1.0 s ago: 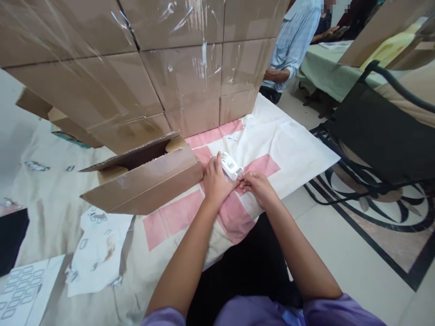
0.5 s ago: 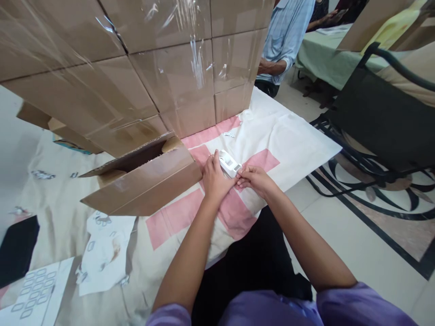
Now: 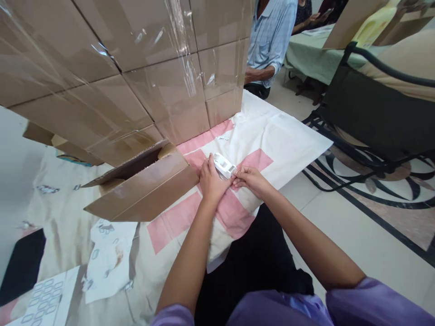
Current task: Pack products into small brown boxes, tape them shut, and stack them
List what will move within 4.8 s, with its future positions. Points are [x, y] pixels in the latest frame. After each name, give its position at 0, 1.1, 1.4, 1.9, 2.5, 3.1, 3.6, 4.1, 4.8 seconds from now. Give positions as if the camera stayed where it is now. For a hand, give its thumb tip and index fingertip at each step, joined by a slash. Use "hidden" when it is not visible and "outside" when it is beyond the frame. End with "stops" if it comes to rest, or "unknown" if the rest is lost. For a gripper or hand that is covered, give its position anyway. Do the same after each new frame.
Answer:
right hand: [231, 172]/[239, 177] [236, 170]/[238, 176] [232, 173]/[241, 176] [231, 173]/[243, 175] [241, 172]/[240, 174] [242, 171]/[241, 173] [234, 172]/[240, 174] [231, 172]/[242, 174] [240, 173]/[242, 177]

